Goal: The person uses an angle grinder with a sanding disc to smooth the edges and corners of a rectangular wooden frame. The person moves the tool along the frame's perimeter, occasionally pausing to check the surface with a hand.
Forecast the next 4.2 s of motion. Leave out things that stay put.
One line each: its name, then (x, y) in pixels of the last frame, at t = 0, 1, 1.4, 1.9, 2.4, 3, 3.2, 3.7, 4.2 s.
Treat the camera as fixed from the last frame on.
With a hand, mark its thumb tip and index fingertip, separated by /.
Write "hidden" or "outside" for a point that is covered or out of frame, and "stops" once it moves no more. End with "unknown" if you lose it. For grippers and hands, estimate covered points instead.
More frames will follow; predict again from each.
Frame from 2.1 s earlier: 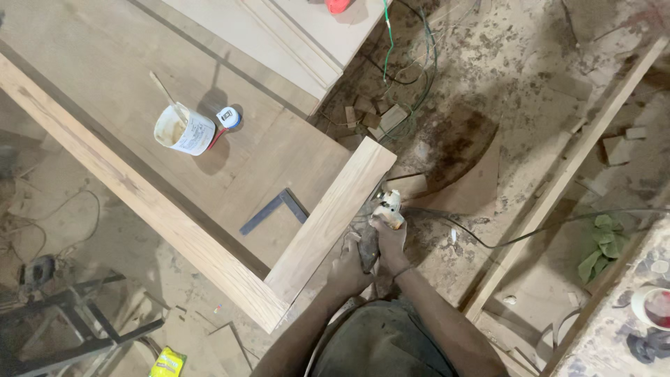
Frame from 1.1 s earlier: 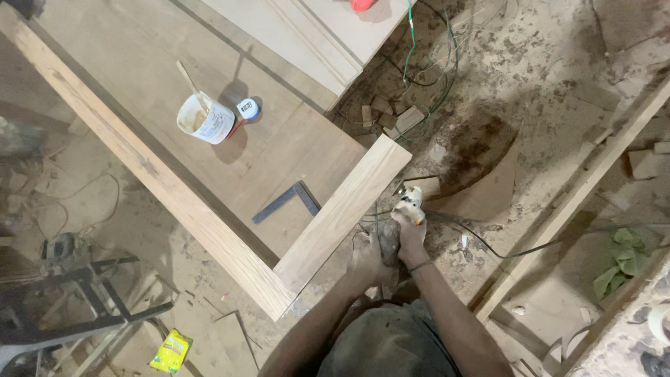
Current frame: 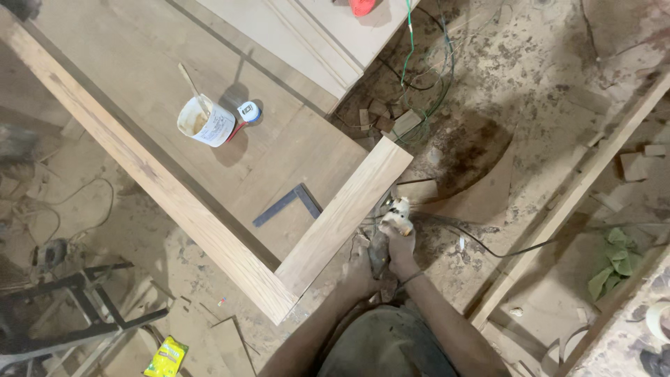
angle grinder with sanding disc: (390, 227) (389, 233) (357, 267) (371, 270) (378, 249) (330, 310) (314, 332) (351, 300) (313, 332)
left hand: (392, 285)/(364, 247) (385, 284)/(355, 250) (350, 328)/(329, 295) (367, 329)/(345, 289) (374, 297)/(348, 259) (316, 370)/(303, 332) outside/(289, 353) (341, 356)/(323, 316) outside/(281, 357)
right hand: (382, 224)/(393, 215) (380, 232)/(394, 224) (347, 267)/(364, 257) (364, 269)/(373, 263) (371, 245)/(378, 238) (321, 310)/(333, 296) (305, 331)/(320, 319) (344, 295)/(353, 286) (306, 329)/(315, 318)

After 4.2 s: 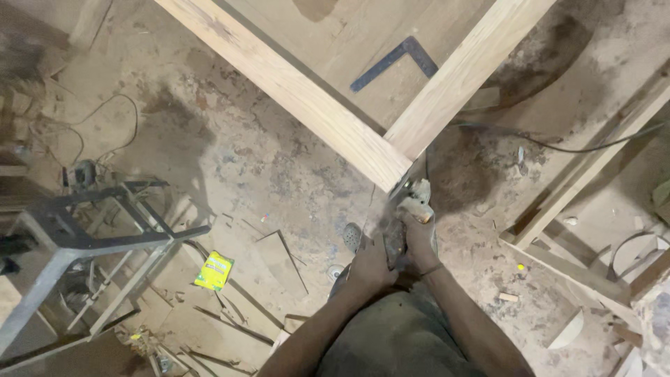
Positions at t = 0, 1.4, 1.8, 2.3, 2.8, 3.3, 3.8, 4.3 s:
angle grinder with sanding disc: (409, 210) (386, 233) (389, 230) (387, 230) (390, 238) (391, 233) (403, 219) (403, 213)
left hand: (396, 273)/(378, 234) (364, 293)/(352, 252) (367, 289)/(354, 249) (375, 287)/(359, 256) (374, 296)/(360, 257) (372, 291)/(359, 252) (384, 280)/(369, 239) (381, 274)/(368, 233)
right hand: (400, 209)/(408, 199) (379, 234)/(389, 224) (381, 231)/(395, 222) (379, 228)/(383, 223) (382, 237)/(385, 231) (382, 234)/(388, 226) (395, 220)/(403, 212) (394, 213)/(404, 206)

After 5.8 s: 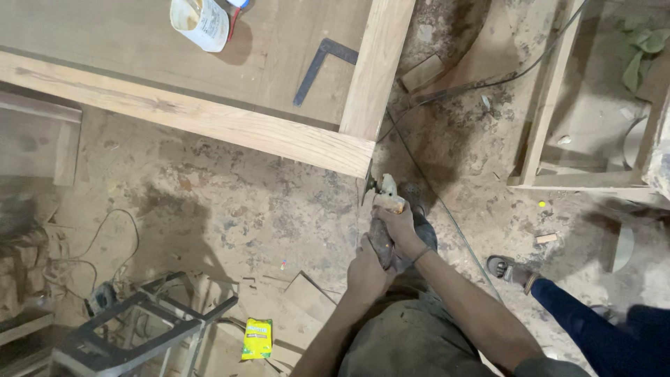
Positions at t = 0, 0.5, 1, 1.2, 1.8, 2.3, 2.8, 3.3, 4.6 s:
angle grinder with sanding disc: (384, 206) (388, 195) (391, 189) (389, 195) (390, 193) (391, 189) (392, 188) (389, 223) (391, 222)
left hand: (396, 266)/(364, 234) (400, 254)/(372, 233) (397, 248)/(371, 224) (397, 253)/(372, 234) (396, 252)/(371, 227) (400, 252)/(373, 225) (400, 250)/(372, 221) (397, 282)/(366, 248) (399, 289)/(370, 252)
right hand: (372, 208)/(386, 197) (376, 198)/(387, 187) (380, 192)/(391, 182) (378, 198)/(381, 190) (379, 195)/(388, 185) (381, 194)/(391, 183) (383, 191)/(395, 180) (380, 223)/(390, 211) (387, 226)/(389, 218)

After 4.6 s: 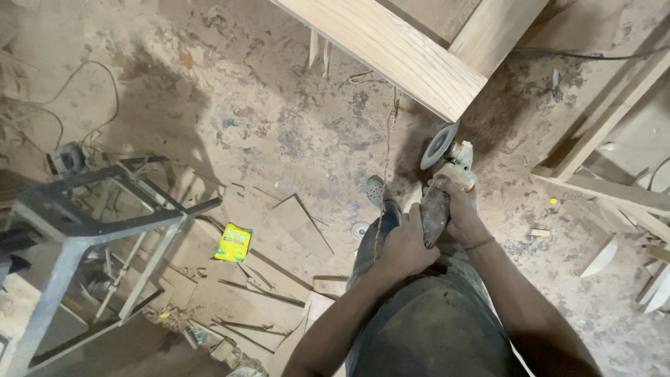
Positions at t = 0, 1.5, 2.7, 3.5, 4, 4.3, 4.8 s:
angle grinder with sanding disc: (447, 180) (454, 169) (463, 153) (456, 177) (442, 174) (455, 154) (457, 149)
left hand: (435, 251)/(413, 205) (438, 238)/(419, 192) (447, 220)/(427, 173) (443, 247)/(420, 200) (433, 245)/(409, 205) (443, 225)/(422, 181) (452, 209)/(428, 173)
right hand: (439, 182)/(441, 174) (443, 170)/(448, 161) (452, 155)/(460, 144) (447, 177)/(451, 171) (430, 176)/(436, 167) (440, 158)/(451, 149) (444, 149)/(456, 140)

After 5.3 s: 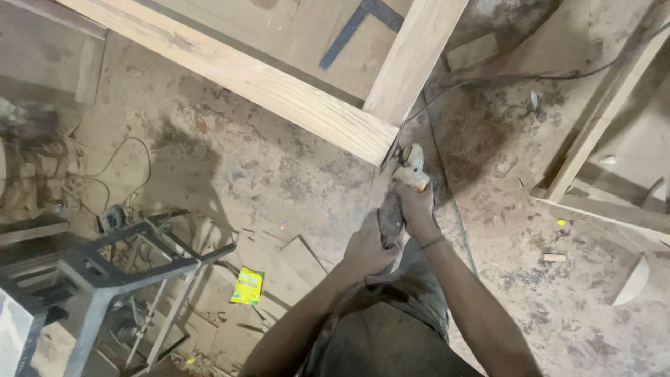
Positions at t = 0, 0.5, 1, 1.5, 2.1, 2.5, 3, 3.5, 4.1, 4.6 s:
angle grinder with sanding disc: (404, 181) (402, 220) (404, 217) (394, 215) (400, 202) (420, 162) (432, 135) (399, 201) (478, 185) (490, 113)
left hand: (400, 240)/(378, 206) (395, 285)/(375, 248) (398, 286)/(374, 241) (388, 287)/(362, 238) (393, 272)/(369, 228) (412, 230)/(388, 188) (428, 196)/(402, 154) (411, 267)/(373, 229) (492, 256)/(449, 220) (496, 178)/(471, 148)
right hand: (395, 181)/(409, 171) (395, 219)/(401, 210) (399, 219)/(403, 210) (388, 216)/(391, 207) (393, 206)/(398, 197) (412, 164)/(422, 154) (424, 141)/(431, 132) (388, 201)/(396, 191) (466, 184)/(478, 170) (489, 141)/(477, 121)

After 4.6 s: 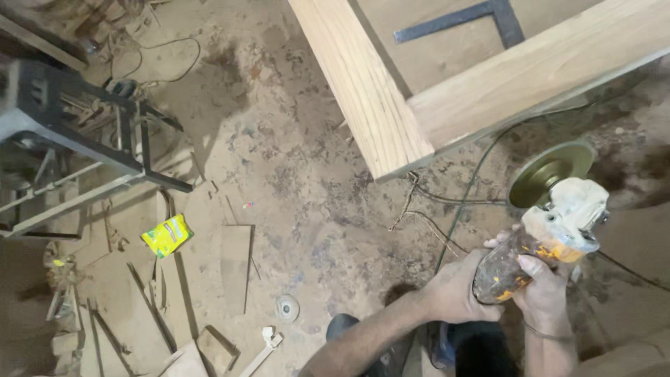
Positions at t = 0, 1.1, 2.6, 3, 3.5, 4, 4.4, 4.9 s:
angle grinder with sanding disc: (544, 230) (449, 169) (429, 171) (442, 171) (449, 167) (446, 168) (440, 169) (420, 173)
left hand: (500, 312)/(492, 255) (446, 226)/(425, 189) (430, 225)/(407, 186) (436, 228)/(411, 184) (442, 223)/(419, 182) (440, 224)/(419, 186) (442, 224)/(420, 185) (435, 227)/(415, 187)
right hand: (519, 263)/(519, 231) (425, 205)/(433, 175) (407, 204)/(416, 178) (413, 209)/(422, 181) (426, 206)/(433, 177) (421, 208)/(428, 177) (420, 205)/(425, 178) (404, 211)/(408, 187)

